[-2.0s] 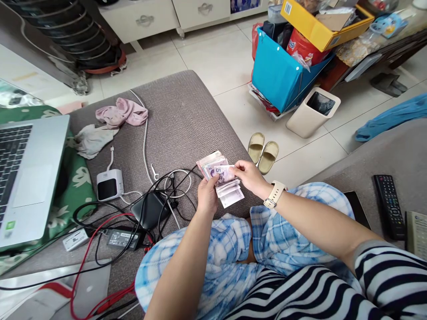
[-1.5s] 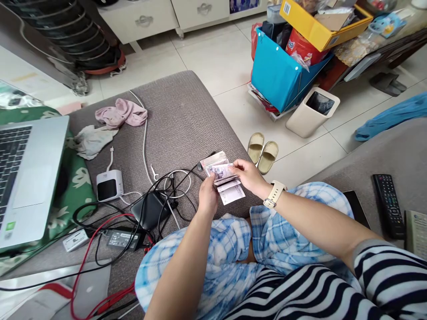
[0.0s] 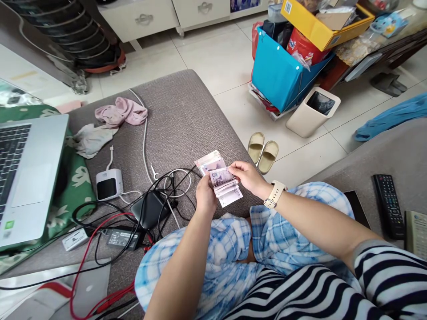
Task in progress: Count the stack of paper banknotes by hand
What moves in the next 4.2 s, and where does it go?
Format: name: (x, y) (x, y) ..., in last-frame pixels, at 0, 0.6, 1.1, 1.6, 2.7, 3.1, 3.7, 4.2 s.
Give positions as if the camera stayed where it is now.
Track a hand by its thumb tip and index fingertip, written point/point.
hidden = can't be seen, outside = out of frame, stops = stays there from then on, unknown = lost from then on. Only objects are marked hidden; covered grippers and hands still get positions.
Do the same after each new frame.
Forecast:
left hand: (212, 172)/(216, 169) (216, 173)/(216, 171) (219, 174)/(217, 170) (213, 173)/(215, 171) (212, 173)/(216, 171) (216, 174)/(215, 169) (224, 177)/(220, 171) (211, 171)/(217, 168)

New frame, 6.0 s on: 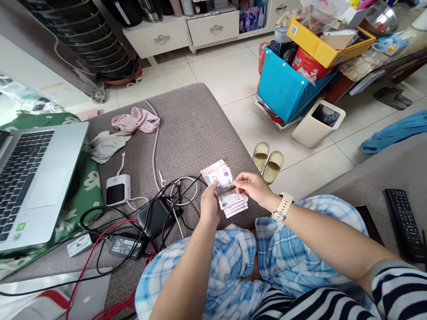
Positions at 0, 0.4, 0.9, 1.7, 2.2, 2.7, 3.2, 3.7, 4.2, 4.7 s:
left hand: (218, 181)/(221, 179) (224, 184)/(222, 178) (221, 183)/(222, 180) (218, 183)/(222, 181) (218, 182)/(222, 179) (218, 181)/(222, 179) (222, 182)/(225, 179) (219, 181)/(224, 179) (224, 182)/(223, 178) (228, 185)/(226, 179)

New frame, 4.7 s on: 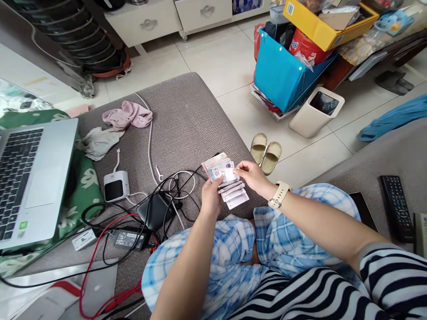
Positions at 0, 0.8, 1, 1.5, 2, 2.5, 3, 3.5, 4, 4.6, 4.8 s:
left hand: (224, 177)/(223, 171) (217, 175)/(222, 171) (221, 177)/(223, 171) (218, 176)/(220, 171) (215, 175)/(219, 171) (216, 174)/(219, 172) (221, 176)/(220, 170) (219, 175)/(220, 171) stops

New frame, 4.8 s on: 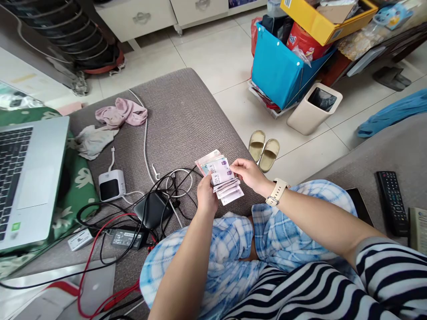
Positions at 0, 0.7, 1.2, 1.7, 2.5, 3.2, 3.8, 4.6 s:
left hand: (212, 172)/(217, 170) (214, 172)/(217, 168) (218, 174)/(217, 169) (213, 172)/(217, 169) (213, 173)/(217, 169) (215, 173)/(219, 170) (212, 172)/(217, 170) (221, 175)/(218, 169)
right hand: (229, 167)/(233, 173) (227, 175)/(232, 171) (229, 169)/(237, 174) (228, 170)/(235, 174) (229, 168)/(232, 174) (228, 170)/(233, 175) (231, 163)/(232, 176) (230, 169)/(234, 164)

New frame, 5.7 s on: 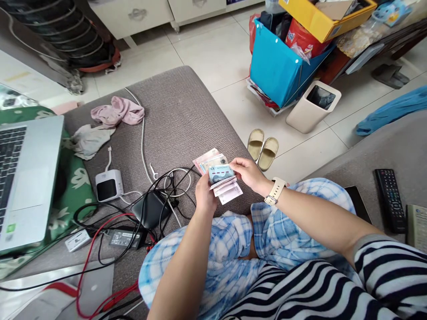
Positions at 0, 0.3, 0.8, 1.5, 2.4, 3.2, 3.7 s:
stack of paper banknotes: (219, 176) (219, 176) (219, 176) (219, 176) (218, 176) (218, 176) (219, 188)
left hand: (211, 171)/(215, 170) (212, 172)/(215, 172) (211, 172)/(215, 169) (216, 173)/(215, 168) (211, 171)/(214, 168) (209, 171)/(213, 169) (212, 182)/(216, 179)
right hand: (229, 165)/(233, 173) (229, 165)/(234, 173) (229, 164)/(231, 173) (227, 171)/(232, 166) (228, 169)/(234, 171) (229, 166)/(235, 173) (229, 177)/(235, 184)

